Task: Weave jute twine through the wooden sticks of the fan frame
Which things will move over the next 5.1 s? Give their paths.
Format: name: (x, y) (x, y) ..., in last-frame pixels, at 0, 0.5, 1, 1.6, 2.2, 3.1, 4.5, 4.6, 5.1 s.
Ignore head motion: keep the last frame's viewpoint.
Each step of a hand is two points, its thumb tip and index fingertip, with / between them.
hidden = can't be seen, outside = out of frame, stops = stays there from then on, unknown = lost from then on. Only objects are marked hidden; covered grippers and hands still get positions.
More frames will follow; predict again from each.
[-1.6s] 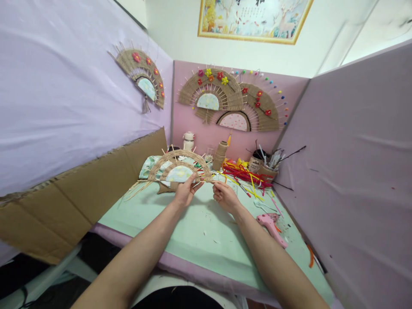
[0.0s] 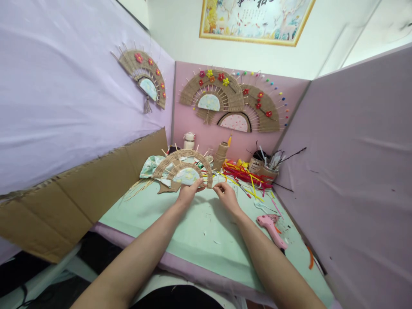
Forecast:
left hand: (203, 179)/(201, 176) (199, 175)/(199, 174) (198, 176)/(199, 178) (197, 177)/(199, 180) (198, 178)/(199, 181) (199, 181)/(199, 184) stops
right hand: (214, 187)/(215, 190) (212, 188)/(213, 193) (211, 190)/(212, 193) (211, 192)/(212, 195) (212, 192)/(214, 193) (211, 197)/(212, 198) (213, 194)/(214, 196) stops

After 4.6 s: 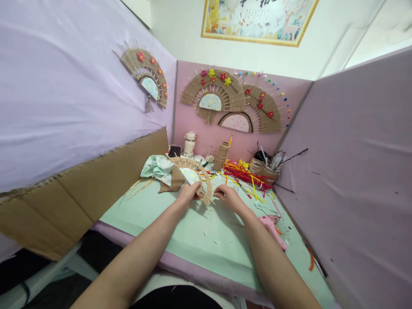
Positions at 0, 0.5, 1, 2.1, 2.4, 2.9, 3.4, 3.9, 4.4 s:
woven semicircular fan frame: (192, 174) (193, 175) (194, 175) (195, 176) (196, 176) (197, 176) (202, 177) (204, 178) (196, 179)
loose strand of jute twine: (215, 192) (215, 191) (216, 191) (217, 188) (219, 186) (219, 187) (223, 189) hidden hidden
left hand: (202, 183)/(202, 185) (202, 183)/(202, 185) (202, 184)/(202, 186) (201, 180)/(202, 184) (200, 179)/(202, 182) (200, 178)/(203, 182) (202, 181)/(208, 185) (203, 182)/(209, 187) (205, 182)/(215, 189)
right hand: (214, 194)/(215, 196) (215, 193)/(215, 195) (214, 193)/(217, 195) (216, 189)/(217, 194) (218, 187)/(218, 192) (219, 185)/(218, 191) (224, 191)/(221, 196) (217, 193)/(214, 194) unknown

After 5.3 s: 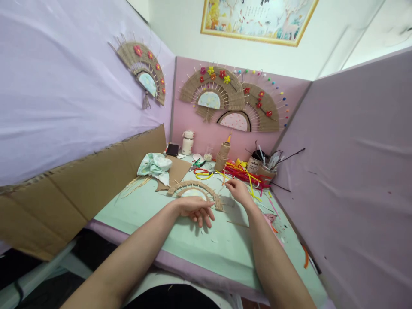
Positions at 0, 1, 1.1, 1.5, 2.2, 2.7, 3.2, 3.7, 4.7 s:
spool of jute twine: (222, 156) (216, 158) (216, 158) (203, 165) (212, 176) (207, 178) (202, 176) (196, 178) (205, 184)
loose strand of jute twine: (225, 185) (227, 193) (227, 193) hidden hidden hidden (215, 185) (232, 184) (239, 185)
left hand: (213, 201)/(212, 219) (213, 201)/(215, 205) (213, 199)/(215, 203) (201, 176)/(211, 180) (208, 194)/(211, 178) (195, 174)/(194, 171) (193, 173)/(189, 169) (181, 168)/(185, 170) (192, 171)/(193, 171)
right hand: (227, 184)/(224, 186) (221, 154)/(224, 148) (223, 155)/(225, 151) (213, 179)/(209, 175) (228, 174)/(236, 166) (226, 179)/(232, 174) (214, 186)/(214, 186) (244, 177)/(241, 183) (243, 176)/(241, 179)

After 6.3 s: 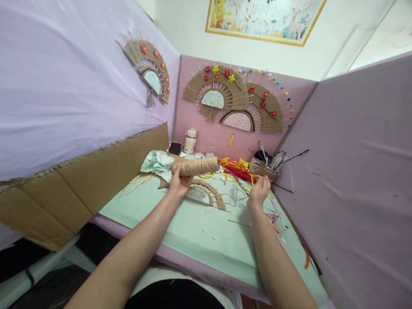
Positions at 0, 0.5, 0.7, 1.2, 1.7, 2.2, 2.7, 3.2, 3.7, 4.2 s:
spool of jute twine: (196, 167) (203, 168) (205, 168) (205, 176) (200, 171) (200, 169) (203, 169) (205, 171) (204, 175) (200, 180)
loose strand of jute twine: (239, 191) (232, 187) (228, 189) (236, 188) (237, 193) (237, 195) (232, 193) (237, 196) (236, 196) (240, 201)
left hand: (179, 164)/(184, 166) (190, 166)/(189, 164) (192, 167)/(190, 164) (192, 168)/(190, 167) (189, 168)/(187, 166) (183, 165)/(186, 165) (188, 167)/(189, 166) (193, 169)/(192, 167) (189, 167)/(191, 168) (186, 165)/(190, 167)
right hand: (264, 177)/(252, 175) (236, 176)/(234, 171) (222, 184)/(212, 179) (246, 174)/(241, 178) (267, 177)/(260, 177) (245, 179)/(241, 185) (232, 178)/(230, 175) (210, 197)/(202, 192) (258, 174)/(250, 175) (266, 175)/(254, 175)

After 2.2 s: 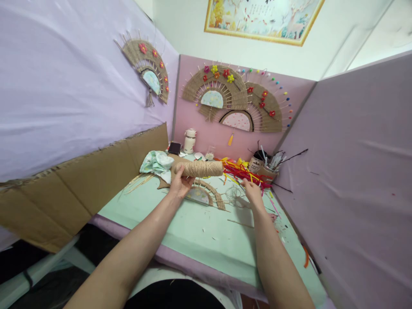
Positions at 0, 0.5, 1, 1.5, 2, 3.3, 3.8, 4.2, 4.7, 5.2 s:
spool of jute twine: (200, 169) (202, 169) (205, 171) (203, 174) (200, 180) (207, 178) (202, 173) (202, 176) (203, 173) (203, 173)
loose strand of jute twine: (237, 195) (232, 193) (237, 196) (236, 196) (240, 201) (232, 198) (237, 201) (240, 202) (231, 202) (236, 196)
left hand: (183, 165)/(186, 165) (188, 167)/(189, 166) (192, 169)/(192, 167) (188, 167)/(190, 168) (186, 165)/(189, 167) (194, 170)/(192, 168) (187, 167)/(188, 166) stops
right hand: (245, 178)/(241, 184) (231, 178)/(230, 175) (210, 197)/(201, 192) (257, 174)/(249, 175) (266, 175)/(254, 175) (239, 175)/(235, 182) (255, 175)/(250, 180) (273, 177)/(263, 177) (234, 177)/(227, 174) (214, 189)/(209, 193)

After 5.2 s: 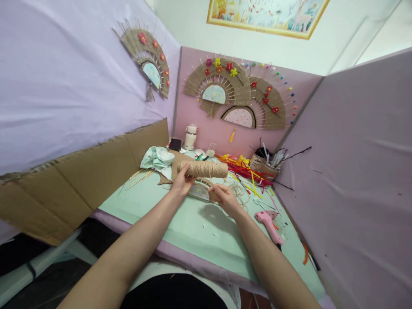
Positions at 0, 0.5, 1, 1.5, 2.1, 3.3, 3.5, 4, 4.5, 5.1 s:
spool of jute twine: (203, 169) (199, 168) (200, 172) (199, 167) (205, 170) (200, 169) (204, 170) (204, 169) (206, 176) (202, 178)
loose strand of jute twine: (237, 193) (237, 196) (239, 198) (234, 196) (233, 190) (235, 198) (230, 201) (236, 194) (232, 200) (235, 199)
right hand: (215, 186)/(209, 190) (263, 172)/(257, 175) (279, 175)/(268, 173) (233, 176)/(235, 173) (220, 184)/(214, 189) (238, 175)/(241, 180) (228, 177)/(228, 169) (212, 190)/(205, 180) (247, 170)/(242, 174) (274, 174)/(265, 173)

